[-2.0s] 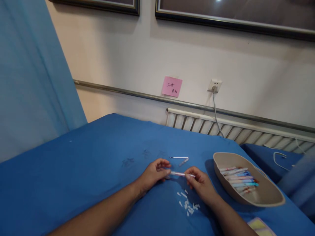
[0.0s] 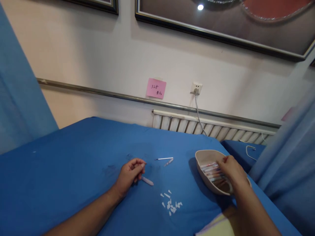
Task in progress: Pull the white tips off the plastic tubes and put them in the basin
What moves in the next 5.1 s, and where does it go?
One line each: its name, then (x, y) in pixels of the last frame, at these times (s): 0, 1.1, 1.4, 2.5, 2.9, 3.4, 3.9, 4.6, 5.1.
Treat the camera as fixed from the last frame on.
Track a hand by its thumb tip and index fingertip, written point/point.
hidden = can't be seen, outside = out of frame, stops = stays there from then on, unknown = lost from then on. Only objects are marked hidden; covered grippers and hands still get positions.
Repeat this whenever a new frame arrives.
pale pink pen barrel: (147, 181) (143, 185) (144, 182) (147, 169) (148, 169) (148, 169) (148, 170) (155, 184) (152, 183)
thin white pen refill: (164, 159) (156, 160) (162, 157) (160, 176) (161, 176) (161, 175) (160, 176) (163, 186) (163, 182)
left hand: (147, 166)/(146, 167) (142, 190)/(147, 183) (146, 184)/(146, 182) (148, 167)/(147, 168) (148, 167)/(147, 169) (148, 167)/(147, 168) (148, 168)/(147, 169) (159, 187)/(157, 185) (157, 187)/(157, 185)
right hand: (218, 161)/(221, 161) (161, 160)/(159, 161) (164, 161)/(162, 159) (164, 180)/(161, 181) (165, 179)/(161, 180) (166, 177)/(162, 179) (165, 178)/(161, 179) (168, 172)/(162, 172) (174, 165)/(169, 162)

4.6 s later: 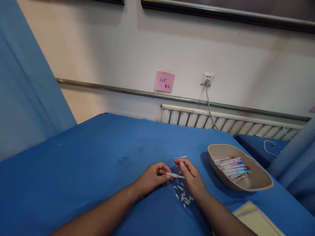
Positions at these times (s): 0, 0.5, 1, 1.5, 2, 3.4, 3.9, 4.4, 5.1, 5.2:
pale pink pen barrel: (170, 174) (167, 173) (163, 164) (160, 162) (160, 165) (163, 168) (163, 169) (164, 168) stops
thin white pen refill: (178, 176) (178, 173) (171, 159) (169, 159) (171, 162) hidden hidden hidden hidden hidden
patterned pen top section: (180, 157) (180, 157) (180, 165) (184, 160) (185, 160) (180, 168) stops
left hand: (174, 177)/(171, 175) (172, 177)/(171, 175) (166, 164)/(166, 165) (165, 163)/(164, 163) (166, 167)/(165, 166) (167, 170)/(166, 170) (168, 170)/(167, 171) (167, 167)/(163, 169) (167, 166)/(166, 161) (164, 160)/(165, 167)
right hand: (182, 163)/(175, 163) (187, 157)/(182, 154) (183, 167)/(181, 165) (187, 156)/(186, 158) (189, 155)/(187, 156) (179, 168)/(176, 167) stops

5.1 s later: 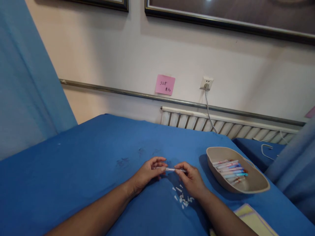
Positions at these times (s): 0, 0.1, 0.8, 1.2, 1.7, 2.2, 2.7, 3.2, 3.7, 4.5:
patterned pen top section: (180, 170) (180, 169) (180, 167) (181, 167) (182, 166) (182, 165) (183, 165) (182, 160) (242, 155) hidden
left hand: (166, 168)/(166, 162) (163, 161)/(164, 168) (164, 163)/(164, 164) (166, 169)/(162, 167) (166, 165)/(162, 169) (162, 159)/(161, 170) (166, 167)/(165, 163) (171, 174)/(169, 170) stops
right hand: (177, 170)/(175, 170) (178, 169)/(175, 170) (176, 167)/(176, 167) (175, 166)/(176, 167) (176, 165)/(177, 166) (177, 164)/(177, 166) (177, 164)/(178, 164) (179, 159)/(180, 162) (234, 151)/(241, 148) (232, 187)/(229, 185)

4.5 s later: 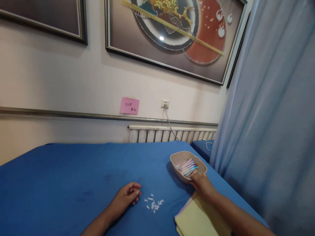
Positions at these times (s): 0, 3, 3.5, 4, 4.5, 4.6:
left hand: (142, 190)/(142, 190) (148, 180)/(148, 181) (150, 172)/(151, 166) unknown
right hand: (191, 184)/(190, 183) (137, 167)/(135, 172) (146, 160)/(145, 151) (180, 144)/(200, 134) (174, 144)/(185, 132) (173, 145)/(184, 132)

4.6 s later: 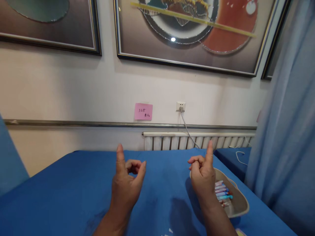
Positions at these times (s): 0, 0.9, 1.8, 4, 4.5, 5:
beige plastic basin: (220, 193) (220, 193) (220, 193) (220, 193) (220, 193) (199, 188)
bunch of pastel pens: (221, 192) (221, 192) (221, 192) (221, 192) (221, 192) (196, 190)
left hand: (145, 163)/(118, 145) (151, 163)/(131, 144) (160, 168)/(151, 150) unknown
right hand: (197, 162)/(211, 144) (190, 164)/(198, 144) (169, 175)/(169, 151) unknown

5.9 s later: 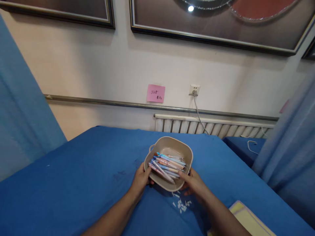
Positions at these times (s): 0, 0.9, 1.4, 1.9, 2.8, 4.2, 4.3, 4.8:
beige plastic basin: (169, 164) (174, 159) (176, 159) (176, 157) (200, 141) (212, 155) stops
bunch of pastel pens: (167, 167) (172, 166) (171, 180) (172, 189) (172, 188) (178, 192) (177, 190) (175, 191)
left hand: (155, 164)/(154, 162) (161, 175)/(160, 162) (161, 178)/(163, 169) (156, 166)/(157, 156) (163, 171)/(160, 159) (185, 190)/(183, 170) (193, 216)/(185, 177) (171, 209)/(186, 199)
right hand: (179, 172)/(180, 169) (189, 165)/(189, 156) (188, 164)/(188, 161) (190, 163)/(194, 156) (214, 156)/(211, 158) (184, 167)/(176, 160) (179, 167)/(172, 164) (175, 177)/(176, 175)

